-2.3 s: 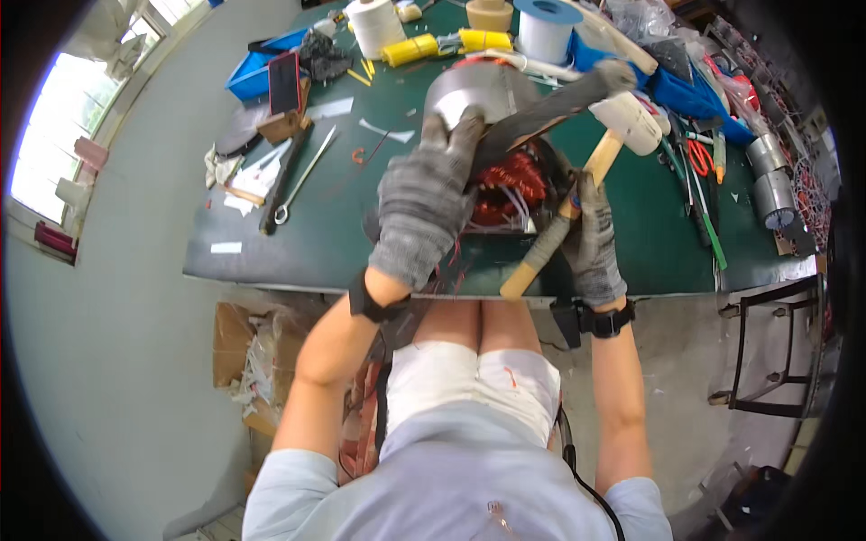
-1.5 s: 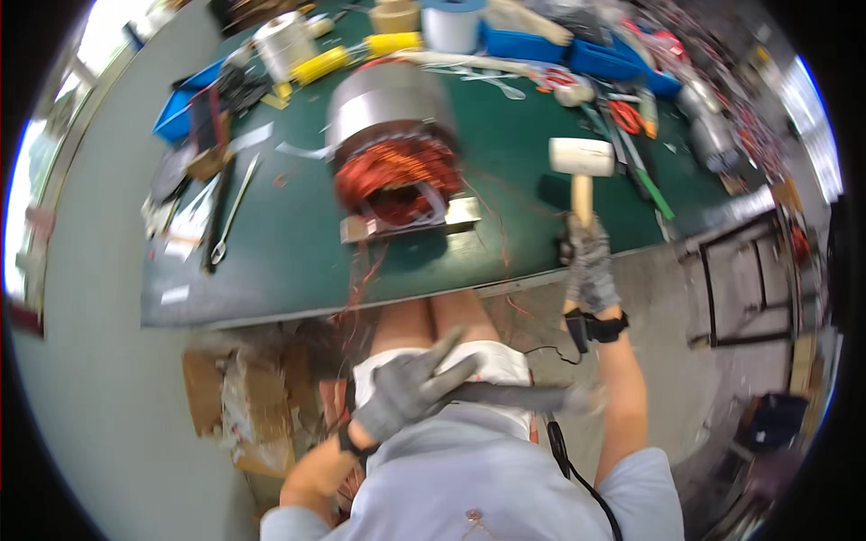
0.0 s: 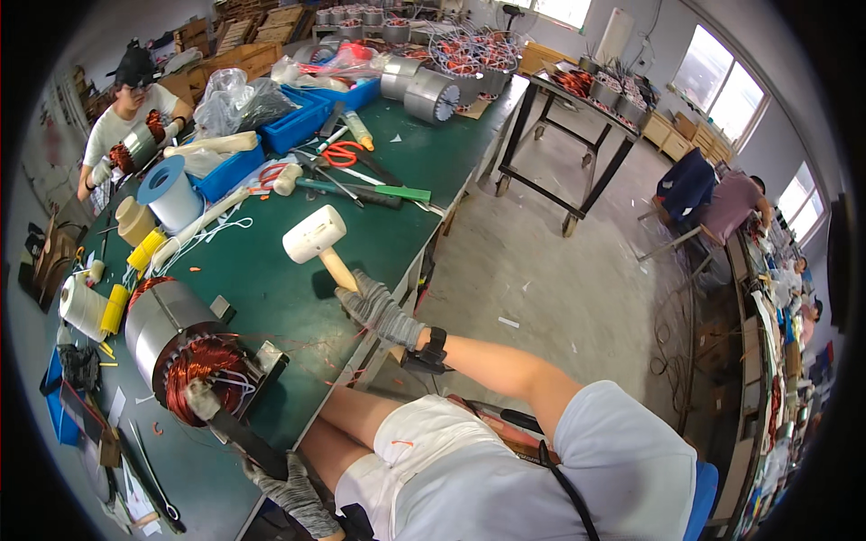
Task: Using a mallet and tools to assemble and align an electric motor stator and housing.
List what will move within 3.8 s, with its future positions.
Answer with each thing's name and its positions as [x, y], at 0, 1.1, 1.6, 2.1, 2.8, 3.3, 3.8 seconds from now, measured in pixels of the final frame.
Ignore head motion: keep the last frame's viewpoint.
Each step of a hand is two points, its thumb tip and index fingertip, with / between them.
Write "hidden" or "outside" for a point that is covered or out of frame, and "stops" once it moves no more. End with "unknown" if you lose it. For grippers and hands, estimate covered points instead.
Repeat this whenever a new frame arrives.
white mallet with wooden handle: [329, 254] [338, 278] [292, 174] [278, 206] [549, 19] [524, 95] [469, 211]
black wrapped shaping bar: [237, 433] outside [308, 447] [297, 436] [310, 398] [303, 411] [304, 410]
left hand: [288, 458]/[250, 448] outside [346, 465]/[350, 458] [319, 448]/[334, 442] [327, 418]/[360, 410] [322, 423]/[346, 419] [320, 427]/[349, 419]
right hand: [336, 293]/[343, 287] [368, 292]/[369, 284] [401, 212]/[383, 198] [387, 220]/[358, 206] [491, 79]/[488, 44] [481, 82]/[509, 25] [449, 240]/[443, 203]

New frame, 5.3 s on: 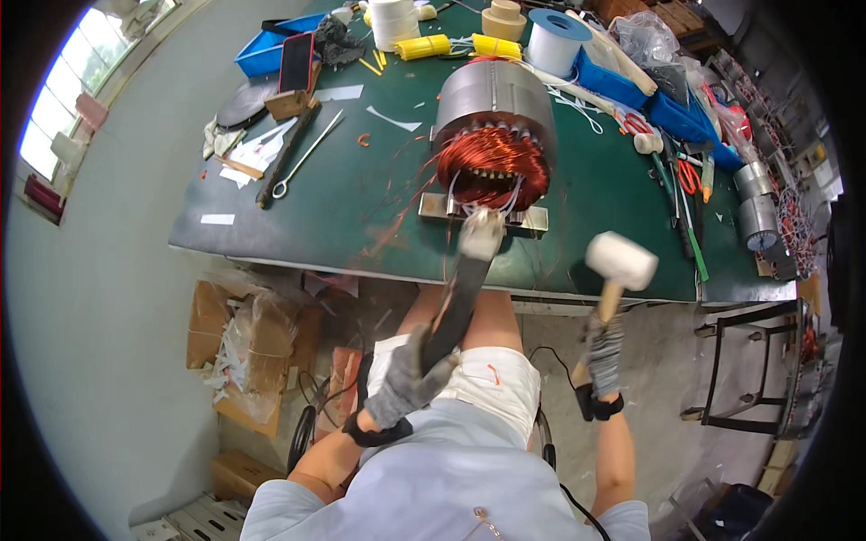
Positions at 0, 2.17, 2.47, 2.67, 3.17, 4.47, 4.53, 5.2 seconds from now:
white mallet with wooden handle: [613, 288] [753, 172] [573, 258] [622, 267] [633, 207] [674, 138] [796, 119] [806, 276]
black wrapped shaping bar: [460, 298] [515, 282] [498, 271] [467, 298] [453, 99] [489, 273] [498, 270] [498, 270]
motor stator with copper windings: [494, 133] [494, 133] [494, 133] [494, 133] [494, 131] [464, 136] stops
left hand: [445, 351]/[440, 323] [511, 301]/[525, 317] [496, 296]/[499, 303] [465, 341]/[460, 334] [463, 173]/[425, 115] [502, 280]/[503, 287] [509, 276]/[513, 288] [508, 279]/[512, 279]
right hand: [601, 310]/[608, 305] [723, 286]/[716, 275] [565, 316]/[577, 306] [612, 318]/[619, 319] [508, 168]/[541, 111] [690, 221]/[698, 194] [771, 230]/[778, 198] [803, 256]/[830, 252]

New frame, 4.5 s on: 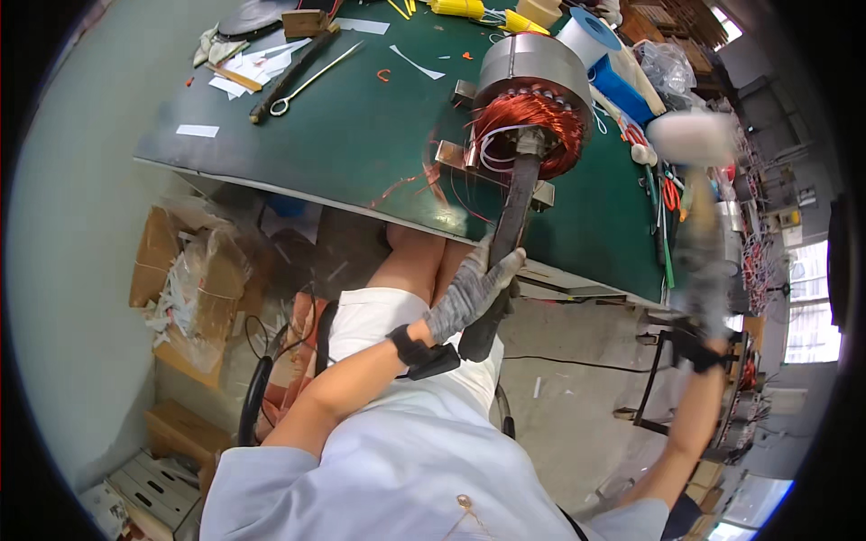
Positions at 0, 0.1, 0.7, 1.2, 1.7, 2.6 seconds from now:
white mallet with wooden handle: [697, 173] [807, 200] [783, 322] [781, 343] [730, 333] [641, 212]
black wrapped shaping bar: [509, 241] [518, 240] [511, 242] [543, 248] [518, 252] [472, 77]
motor stator with copper windings: [532, 103] [532, 103] [532, 103] [532, 103] [532, 103] [549, 105]
left hand: [523, 251]/[517, 258] [531, 249]/[526, 262] [523, 252]/[520, 254] [535, 256]/[548, 281] [523, 271]/[528, 273] [487, 160]/[460, 106]
right hand: [688, 247]/[700, 227] [760, 277]/[772, 253] [785, 305]/[808, 311] [755, 309]/[776, 295] [691, 298]/[704, 296] [546, 156]/[595, 104]

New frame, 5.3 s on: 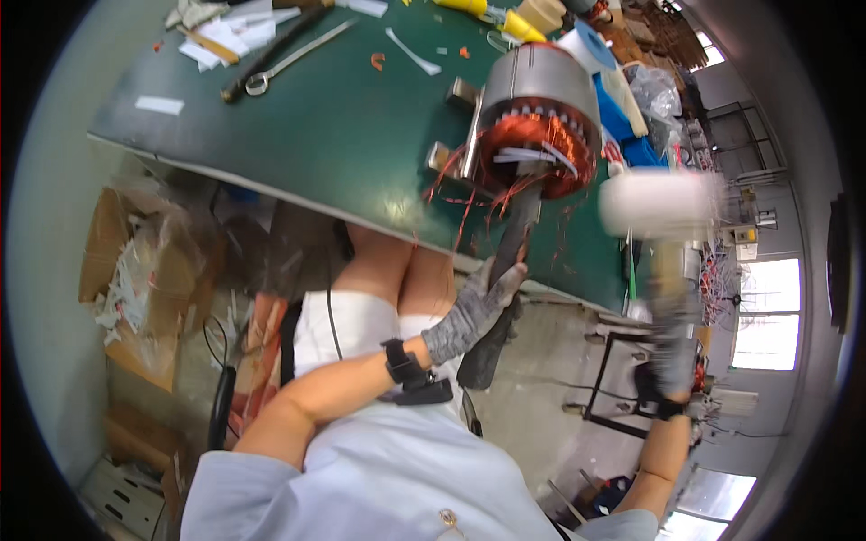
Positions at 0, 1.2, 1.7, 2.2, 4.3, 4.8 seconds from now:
white mallet with wooden handle: [663, 237] [599, 301] [617, 211] stops
black wrapped shaping bar: [505, 275] [545, 307] [596, 223] stops
long dark metal file: [273, 51] [273, 51] [273, 51] [273, 51] [327, 20] outside
slim silver ring wrench: [298, 58] [298, 58] [298, 58] [298, 58] [340, 35] outside
left hand: [520, 263]/[517, 264] [533, 362]/[529, 304] [462, 347]/[475, 322] [294, 178]/[304, 145] [293, 82]/[294, 65] [217, 22]/[208, 19]
right hand: [674, 319]/[663, 297] [561, 332]/[556, 324] [624, 221]/[635, 215] [539, 263]/[546, 254] [502, 265]/[485, 256] [491, 319]/[501, 299]

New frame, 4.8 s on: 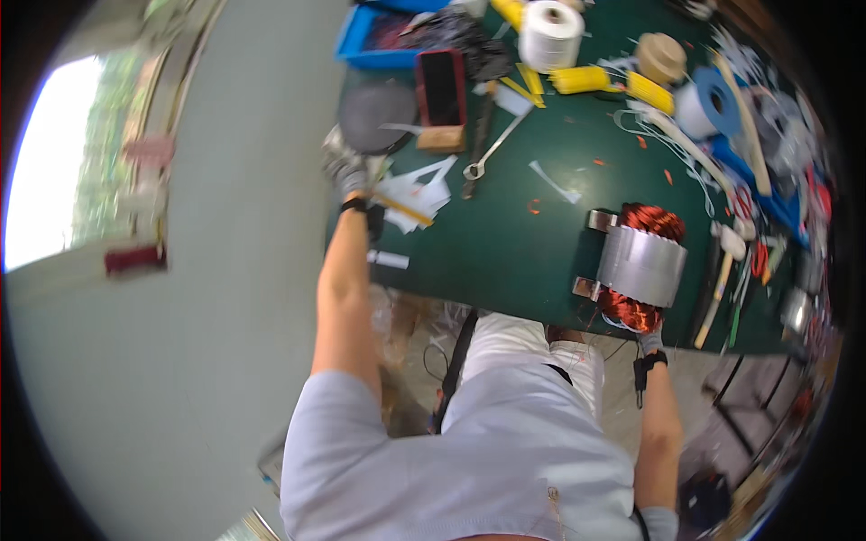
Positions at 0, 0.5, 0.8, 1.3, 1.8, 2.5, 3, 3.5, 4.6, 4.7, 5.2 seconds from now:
crumpled whitish rag: [344, 149] [367, 117] [671, 157] [604, 151] [467, 237] [314, 277] [325, 265] [362, 249] stops
dark round metal disc: [376, 115] [376, 115] [376, 115] [376, 115] [376, 115] [376, 115] [376, 115] [376, 115] [376, 115] [376, 118] [375, 150]
left hand: [361, 150]/[348, 144] [373, 140]/[353, 125] [635, 154]/[650, 130] [585, 162]/[591, 140] [467, 244]/[449, 227] [331, 267]/[318, 259] [336, 255]/[325, 253] [401, 273]/[401, 260] [353, 154]/[342, 141] [359, 125]/[341, 111] [374, 152]/[348, 133]
right hand: [632, 321]/[642, 304] [641, 291]/[646, 273] [668, 282]/[675, 274] [665, 280]/[671, 273] [677, 273]/[684, 265] [678, 276]/[683, 270] [671, 286]/[677, 280] [645, 286]/[641, 275] [422, 206]/[417, 212] [407, 169]/[405, 168] [398, 180]/[404, 166]

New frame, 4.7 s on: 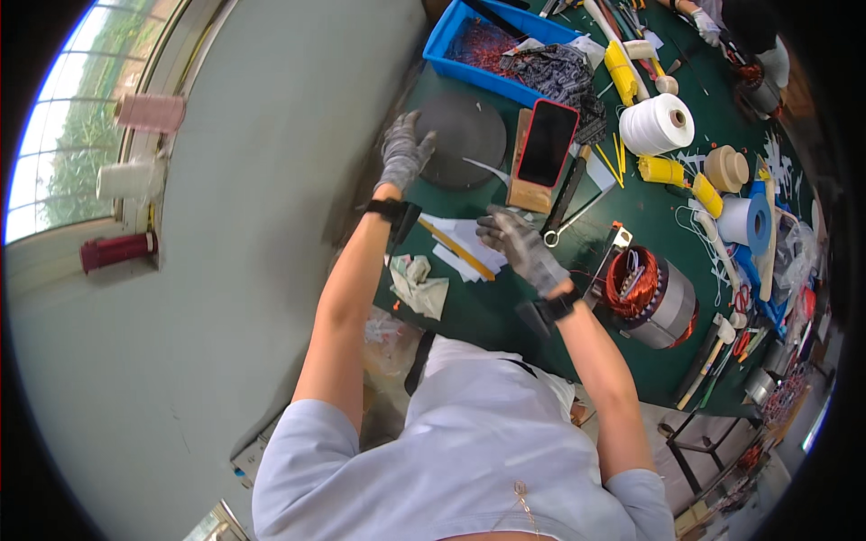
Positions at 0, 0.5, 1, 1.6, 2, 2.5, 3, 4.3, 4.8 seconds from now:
motor stator with copper windings: [651, 296] [651, 296] [651, 296] [651, 296] [651, 296] [651, 296] [651, 296] [650, 296] [670, 326]
dark round metal disc: [460, 139] [453, 177] [583, 365] [637, 328] [642, 333] [636, 333] [637, 334] [678, 345] [678, 345]
left hand: [436, 140]/[416, 115] [442, 173]/[416, 141] [490, 337]/[487, 295] [615, 329]/[620, 291] [627, 340]/[633, 294] [634, 347]/[633, 301] [636, 338]/[636, 295] [616, 261]/[607, 263] [676, 316]/[661, 313]
right hand: [498, 220]/[488, 213] [469, 216]/[475, 200] [599, 376]/[612, 332] [652, 330]/[665, 324] [673, 337]/[674, 331] [640, 353]/[654, 336] [637, 352]/[653, 336] [671, 332]/[666, 307] [665, 354]/[662, 337]

